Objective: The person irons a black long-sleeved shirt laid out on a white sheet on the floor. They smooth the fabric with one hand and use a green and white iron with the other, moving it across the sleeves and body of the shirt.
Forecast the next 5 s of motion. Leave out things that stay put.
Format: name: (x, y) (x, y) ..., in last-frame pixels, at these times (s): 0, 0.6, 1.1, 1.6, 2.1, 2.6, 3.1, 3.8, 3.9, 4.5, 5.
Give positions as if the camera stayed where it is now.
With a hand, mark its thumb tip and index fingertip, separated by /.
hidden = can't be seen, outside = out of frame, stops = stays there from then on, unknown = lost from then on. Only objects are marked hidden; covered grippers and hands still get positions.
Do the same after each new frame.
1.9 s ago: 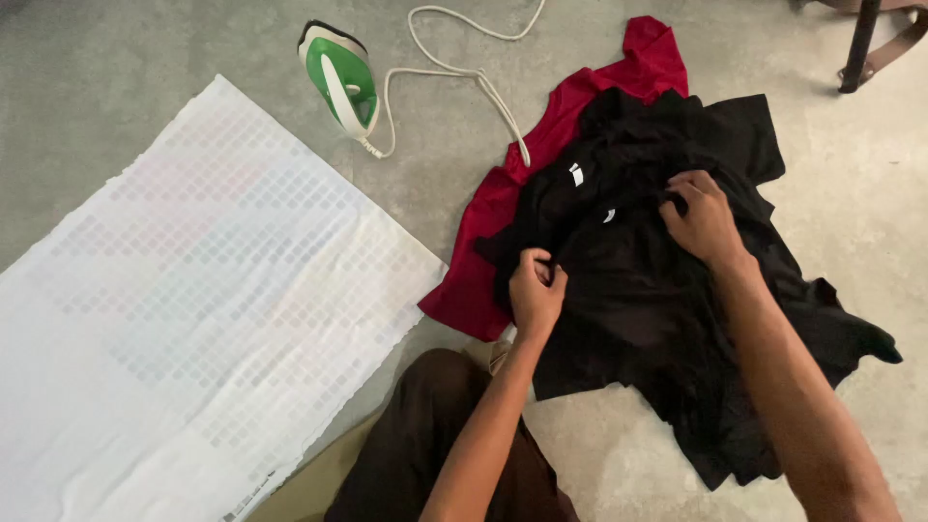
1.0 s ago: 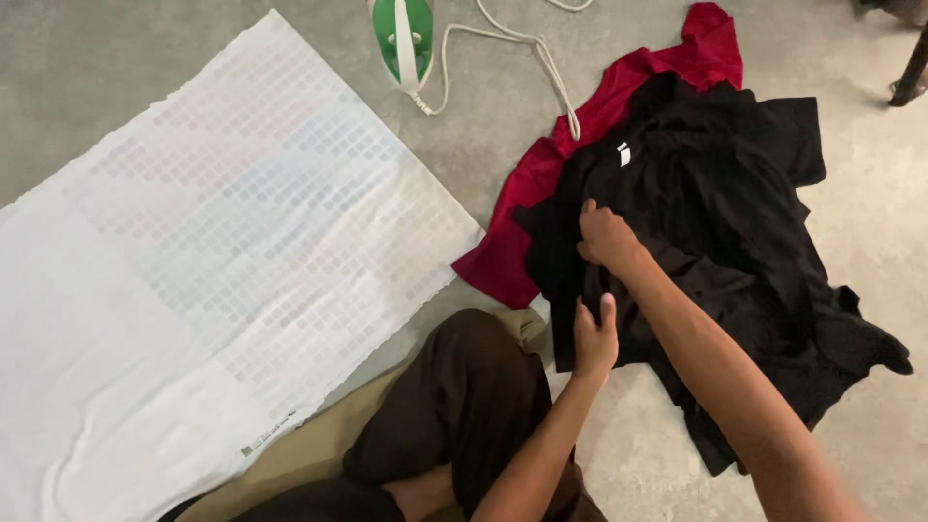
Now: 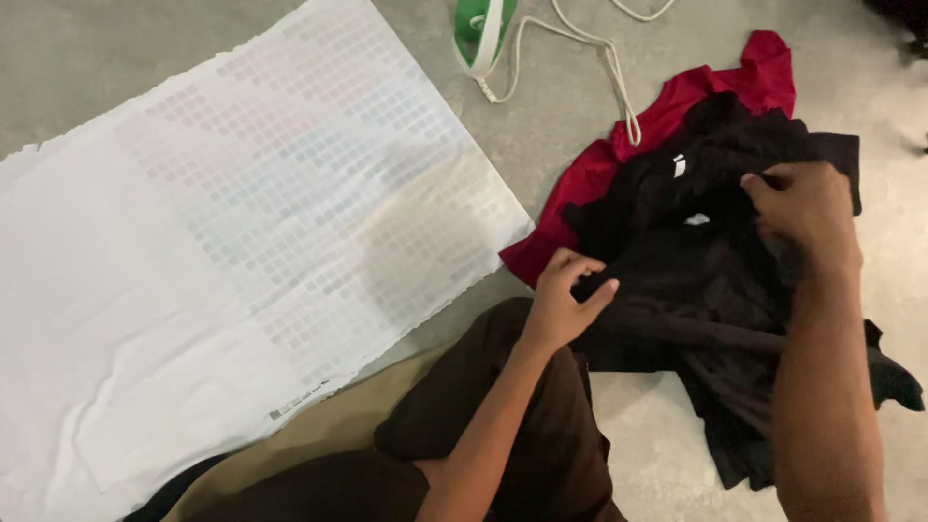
black T-shirt: (710, 297) (465, 263) (237, 274) (252, 287) (252, 310) (267, 334) (279, 329) (247, 287) (244, 286) (299, 344) (279, 338)
left hand: (613, 287)/(602, 270) (370, 300)/(375, 279) (176, 405)/(170, 421) (105, 441)/(108, 443) outside (31, 346)/outside (38, 341)/(35, 343) (141, 480)/(135, 475) (127, 487)/(126, 484) outside outside
right hand: (756, 184)/(765, 184) (440, 118)/(440, 106) (147, 359)/(138, 349) (403, 211)/(386, 162) (433, 306)/(421, 293) (430, 274)/(442, 246) (412, 202)/(409, 196) (405, 243)/(388, 198) (400, 231)/(387, 190) (369, 158)/(395, 138) (340, 124)/(320, 102)

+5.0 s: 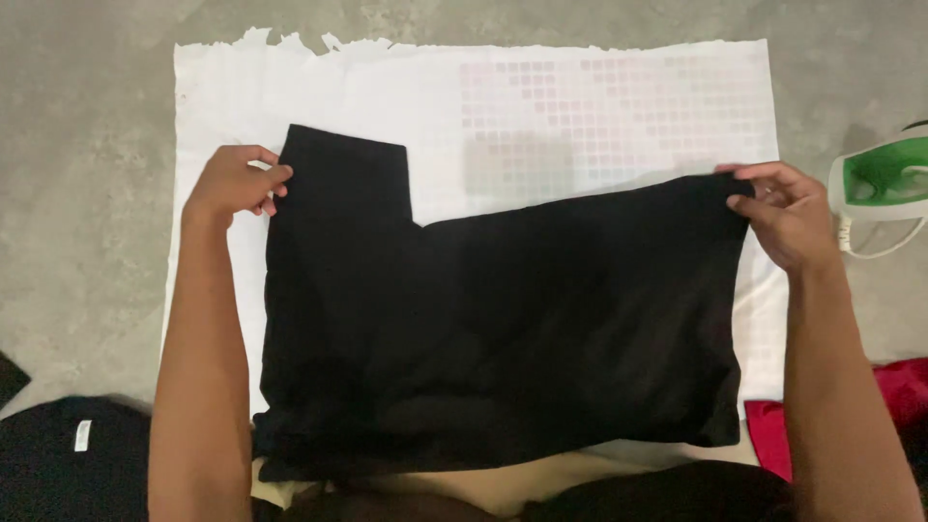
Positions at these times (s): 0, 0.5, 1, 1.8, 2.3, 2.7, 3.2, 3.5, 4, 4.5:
black T-shirt: (493, 334) (491, 324) (483, 327) (512, 324) (521, 307) stops
green and white iron: (889, 174) (889, 174) (889, 174) (889, 174) (889, 174) (889, 174) outside outside (606, 146) (440, 179)
left hand: (283, 174)/(283, 177) (301, 317)/(273, 288) (312, 202)/(298, 193) (371, 217)/(355, 181) (445, 268)/(432, 222) (433, 275)/(414, 231) (439, 274)/(426, 232) (456, 279)/(436, 234) (421, 280)/(406, 232) (384, 279)/(350, 238)
right hand: (735, 209)/(741, 179) (687, 323)/(722, 294) (687, 307)/(716, 287) (692, 274)/(715, 223) (680, 275)/(705, 226) (679, 285)/(710, 237) (905, 217)/outside outside (598, 136)/(635, 108) (398, 198)/(426, 162)

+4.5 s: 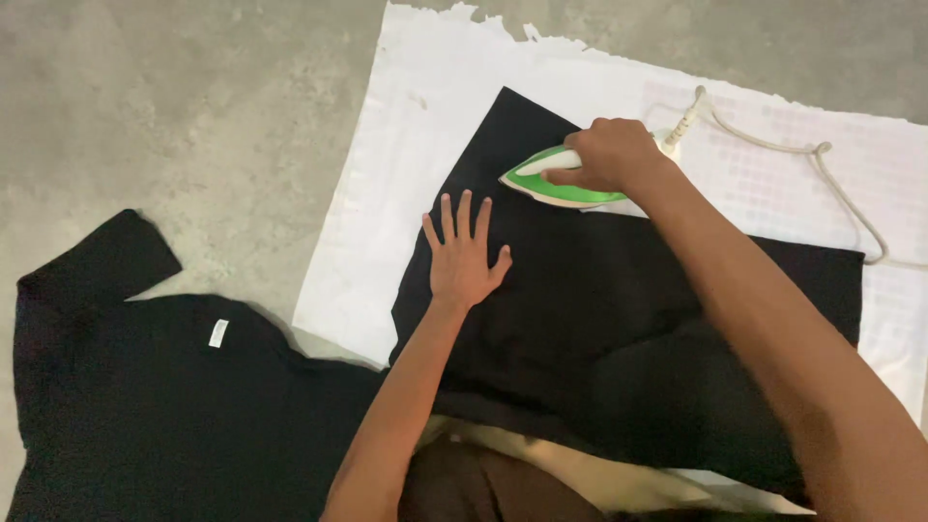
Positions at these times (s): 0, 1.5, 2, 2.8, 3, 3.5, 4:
green and white iron: (573, 177) (558, 132) (552, 134) (526, 167) (543, 148) (560, 121) (563, 107)
left hand: (506, 248)/(488, 201) (502, 242)/(477, 200) (500, 243)/(479, 200) (468, 253)/(460, 215) (468, 254)/(459, 216) (468, 250)/(453, 211) (467, 247)/(452, 207)
right hand: (548, 177)/(577, 155) (523, 111)/(571, 108) (519, 125)/(563, 111) (487, 165)/(528, 147) (499, 146)/(546, 128) (526, 89)/(571, 96) (529, 78)/(576, 82)

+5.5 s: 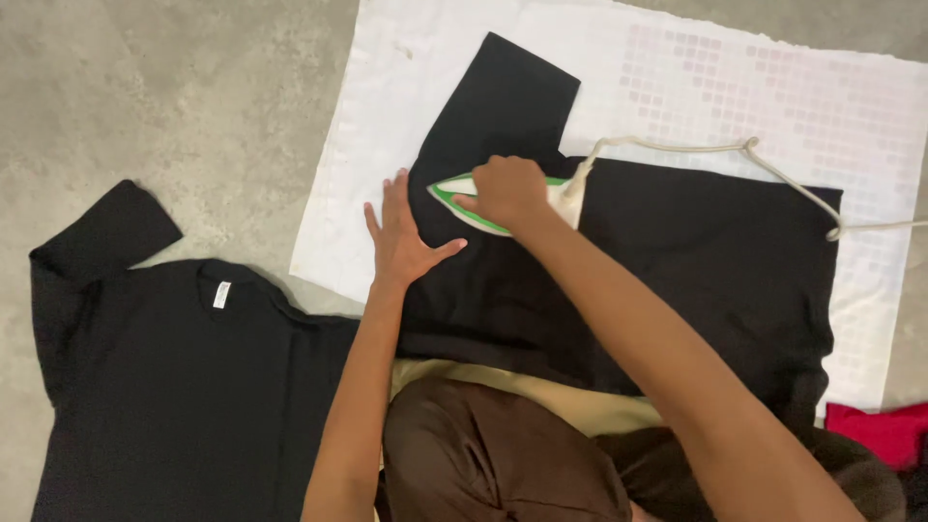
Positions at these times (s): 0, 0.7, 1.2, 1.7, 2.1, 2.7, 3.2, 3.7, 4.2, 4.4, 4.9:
green and white iron: (505, 203) (673, 221) (703, 219) (798, 220) (845, 218) (767, 210) (764, 239) (735, 231) (771, 233) (839, 227) (859, 218)
left hand: (467, 245)/(404, 174) (469, 251)/(401, 180) (601, 254)/(584, 171) (688, 287)/(678, 191) (695, 288)/(694, 187) (540, 209)/(537, 170) (489, 237)/(489, 196) (498, 234)/(497, 192) (500, 231)/(499, 189) stops
right hand: (462, 202)/(492, 189) (631, 225)/(668, 214) (662, 220)/(698, 214) (765, 226)/(788, 205) (809, 229)/(849, 219) (728, 211)/(758, 202) (722, 234)/(757, 231) (693, 231)/(729, 230) (721, 238)/(765, 239) (791, 221)/(842, 230) (813, 202)/(863, 220)

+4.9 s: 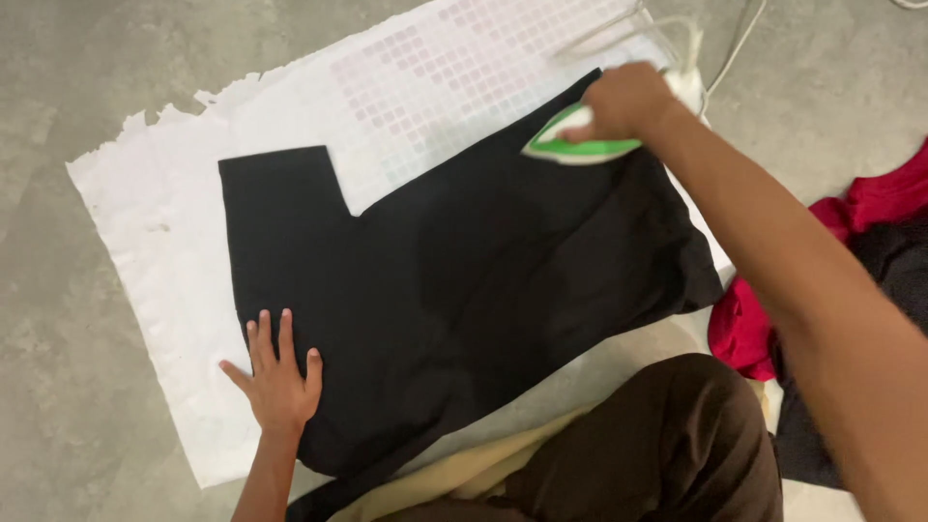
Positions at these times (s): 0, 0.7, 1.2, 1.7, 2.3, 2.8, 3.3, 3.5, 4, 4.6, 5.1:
green and white iron: (606, 125) (505, 207) (413, 264) (365, 288) (347, 306) (350, 310) (554, 202) (447, 272) (618, 167) (629, 164) (453, 220)
left hand: (312, 351)/(284, 316) (311, 352)/(284, 312) (293, 356)/(266, 321) (299, 372)/(233, 338) (318, 390)/(233, 335) (252, 369)/(238, 337) (259, 372)/(260, 337) (267, 378)/(259, 336) (261, 379)/(253, 340) (259, 379)/(247, 340) (255, 371)/(241, 334)
right hand: (559, 138)/(614, 121) (477, 245)/(507, 211) (364, 289)/(412, 248) (324, 320)/(361, 273) (321, 345)/(342, 300) (309, 350)/(334, 321) (515, 236)/(560, 201) (402, 320)/(437, 287) (582, 194)/(630, 164) (592, 191)/(638, 156) (398, 246)/(429, 211)

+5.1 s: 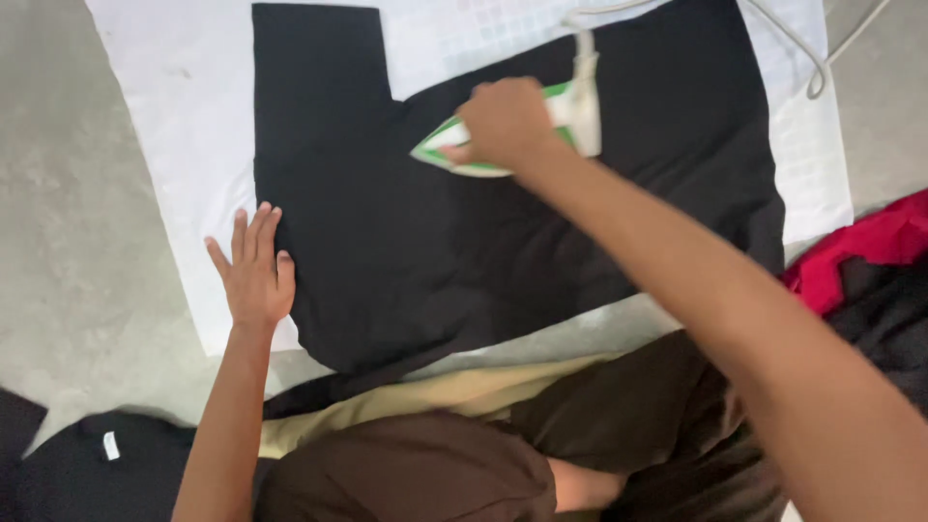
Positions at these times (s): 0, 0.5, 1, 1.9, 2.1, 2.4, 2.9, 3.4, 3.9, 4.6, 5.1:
green and white iron: (508, 133) (546, 117) (686, 49) (530, 161) (490, 168) (495, 173) (399, 206) (365, 213) (492, 192) (533, 184) (510, 186)
left hand: (283, 252)/(274, 213) (335, 233)/(307, 197) (362, 238)/(334, 192) (356, 233)/(332, 189) (357, 232)/(330, 189) (355, 294)/(295, 198) (312, 301)/(252, 187) (288, 313)/(256, 198) (292, 308)/(253, 201) (326, 264)/(309, 219) (309, 261)/(298, 219)
right hand: (446, 151)/(483, 120) (481, 145)/(531, 110) (634, 60)/(699, 30) (494, 200)/(533, 167) (446, 198)/(488, 163) (463, 223)/(496, 182) (351, 230)/(396, 198) (321, 240)/(348, 208) (454, 227)/(489, 195) (478, 220)/(532, 195) (458, 225)/(500, 199)

